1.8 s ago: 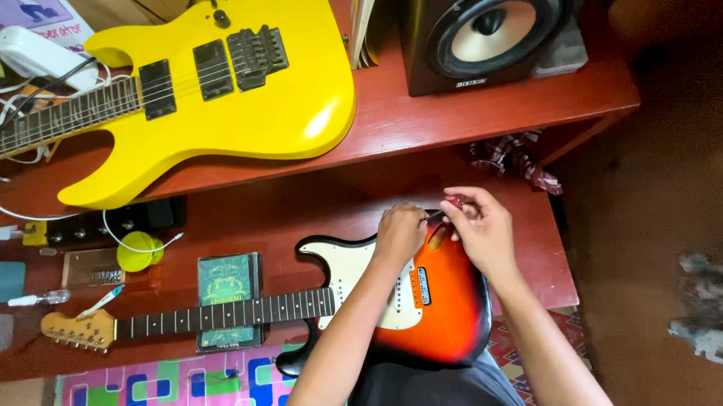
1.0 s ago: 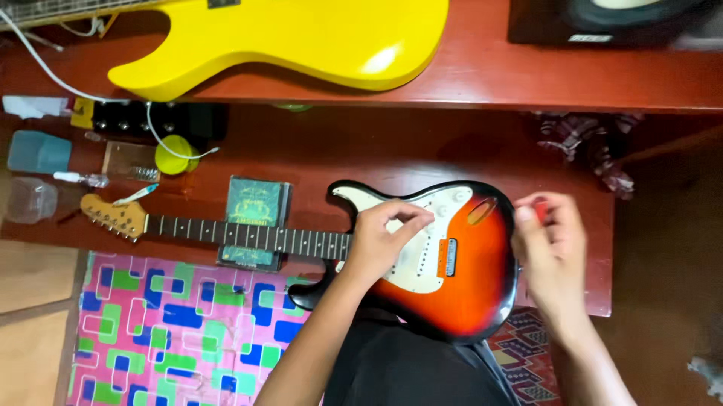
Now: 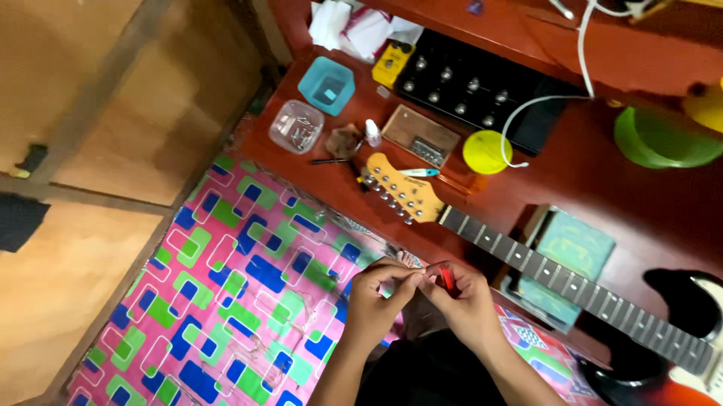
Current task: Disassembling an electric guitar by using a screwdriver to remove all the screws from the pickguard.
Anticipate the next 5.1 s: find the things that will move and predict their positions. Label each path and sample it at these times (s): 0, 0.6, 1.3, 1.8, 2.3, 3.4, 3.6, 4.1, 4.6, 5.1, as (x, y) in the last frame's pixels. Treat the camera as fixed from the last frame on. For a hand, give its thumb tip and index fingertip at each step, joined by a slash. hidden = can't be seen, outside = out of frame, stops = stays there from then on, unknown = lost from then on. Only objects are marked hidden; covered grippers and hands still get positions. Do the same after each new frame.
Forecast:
red-handled screwdriver: (445, 279) (335, 177) (315, 147) (323, 175) (583, 401) outside outside outside outside outside
left hand: (418, 276)/(424, 272) (301, 154)/(304, 148) (288, 117)/(291, 117) (290, 192)/(300, 200) (508, 344)/(512, 348) outside outside outside outside outside
right hand: (420, 279)/(423, 284) (317, 160)/(333, 176) (311, 135)/(307, 138) (337, 160)/(330, 158) outside/(569, 392) outside outside outside outside outside

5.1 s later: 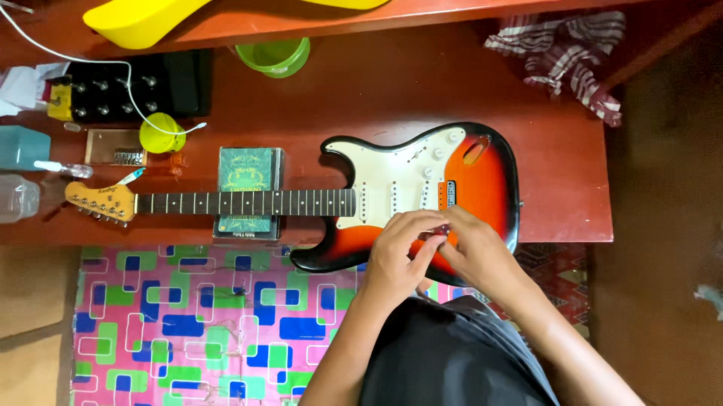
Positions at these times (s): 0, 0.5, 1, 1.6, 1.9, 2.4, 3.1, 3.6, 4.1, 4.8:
red-handled screwdriver: (439, 230) (435, 230) (434, 223) (454, 234) (442, 231) (435, 221) (425, 224) (432, 230) stops
left hand: (443, 237)/(447, 223) (448, 234)/(444, 211) (440, 232)/(435, 220) (472, 240)/(458, 228) (457, 236)/(446, 222) (448, 229)/(443, 214) (438, 230)/(425, 220) (416, 240)/(415, 237) stops
right hand: (440, 241)/(432, 224) (440, 239)/(431, 223) (436, 237)/(435, 210) (449, 241)/(447, 218) (444, 240)/(440, 221) (434, 229)/(429, 214) (428, 230)/(428, 219) (435, 225)/(432, 213) (429, 224)/(435, 209) (428, 231)/(425, 216)

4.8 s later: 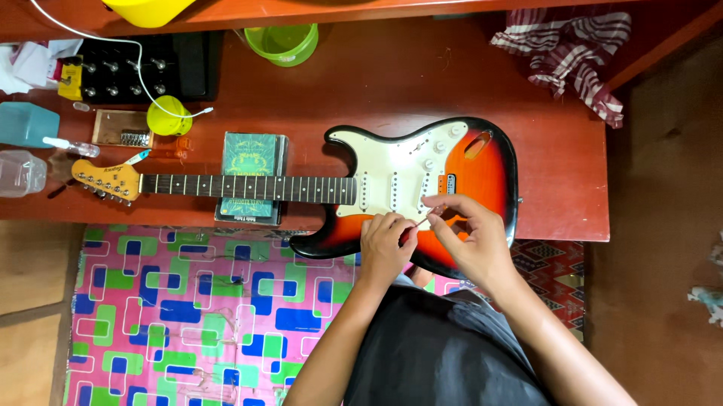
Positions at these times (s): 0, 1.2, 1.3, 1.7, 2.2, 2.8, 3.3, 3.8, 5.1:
red-handled screwdriver: (433, 214) (414, 191) (397, 187) (364, 192) (375, 200) (348, 206) (348, 204) (330, 202) (314, 193)
left hand: (416, 227)/(414, 227) (253, 167)/(250, 166) (247, 161)/(246, 161) (250, 159)/(251, 158) (254, 159)/(259, 160) (328, 214)/(330, 210) (331, 214)/(331, 212) (316, 202)/(320, 200) (316, 195)/(311, 181)
right hand: (429, 219)/(426, 203) (434, 177)/(431, 164) (415, 176)/(414, 162) (380, 187)/(388, 176) (393, 197)/(397, 193) (352, 199)/(352, 208) (352, 196)/(351, 204) (327, 198)/(329, 195) (330, 207)/(325, 179)

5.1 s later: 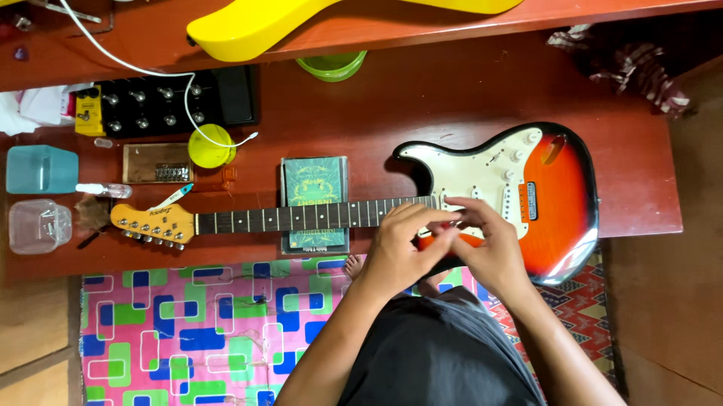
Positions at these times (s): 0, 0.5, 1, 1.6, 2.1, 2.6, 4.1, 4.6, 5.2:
red-handled screwdriver: (443, 227) (440, 232) (437, 228) (438, 228) (443, 226) (444, 234) (445, 227) (484, 209) (503, 220)
left hand: (461, 232)/(454, 217) (458, 236)/(445, 225) (459, 232)/(444, 215) (453, 229)/(459, 217) (448, 228)/(460, 218) (462, 238)/(457, 230) (422, 237)/(418, 238) (373, 206)/(374, 206) (315, 190)/(316, 190)
right hand: (449, 237)/(445, 209) (439, 243)/(437, 218) (435, 239)/(436, 222) (451, 238)/(453, 211) (448, 238)/(449, 219) (441, 241)/(443, 222) (447, 226)/(456, 205) (526, 188)/(504, 182) (552, 201)/(536, 197)

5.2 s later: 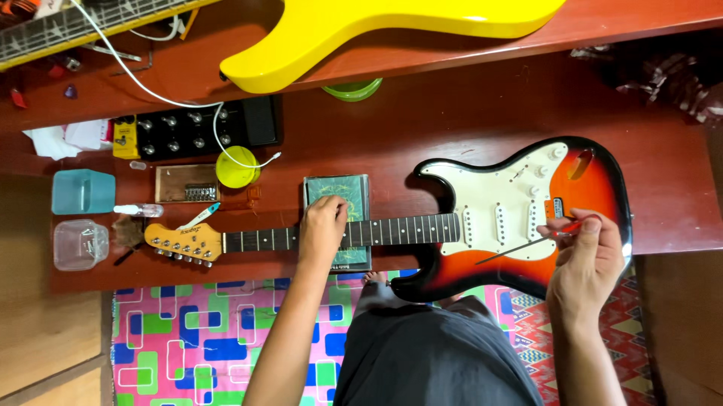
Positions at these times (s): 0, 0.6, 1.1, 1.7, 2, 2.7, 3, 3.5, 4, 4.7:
red-handled screwdriver: (540, 239) (571, 246) (582, 243) (571, 247) (570, 245) (586, 237) (554, 246) (554, 250) (517, 198) (504, 198)
left hand: (343, 207)/(344, 207) (340, 207)/(342, 206) (345, 208)/(348, 204) (345, 206)/(345, 192) (342, 207)/(339, 190) (372, 219)/(378, 212) (489, 256)/(492, 250) (505, 250)/(503, 247) (461, 210)/(462, 205) (458, 212)/(462, 207)
right hand: (594, 220)/(575, 215) (628, 227)/(606, 223) (639, 222)/(615, 220) (629, 223)/(609, 219) (629, 226)/(609, 222) (603, 233)/(603, 217) (563, 245)/(562, 235) (551, 251)/(550, 244) (518, 197)/(515, 194) (500, 197)/(501, 195)

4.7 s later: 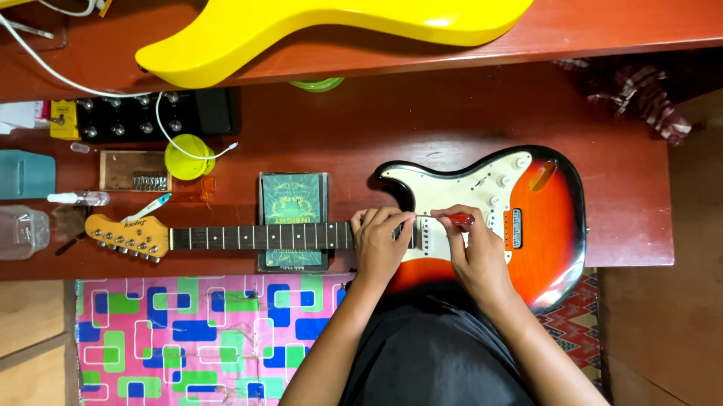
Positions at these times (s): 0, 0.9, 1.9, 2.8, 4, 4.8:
red-handled screwdriver: (448, 218) (423, 209) (432, 206) (431, 214) (435, 215) (440, 202)
left hand: (410, 221)/(414, 217) (441, 212)/(423, 208) (449, 213)/(442, 191) (446, 223)/(452, 207) (456, 221)/(445, 209) (413, 218)/(419, 213)
right hand: (444, 217)/(446, 214) (424, 223)/(424, 203) (426, 216)/(429, 197) (434, 216)/(440, 195) (428, 221)/(432, 195) (441, 196)/(442, 186)

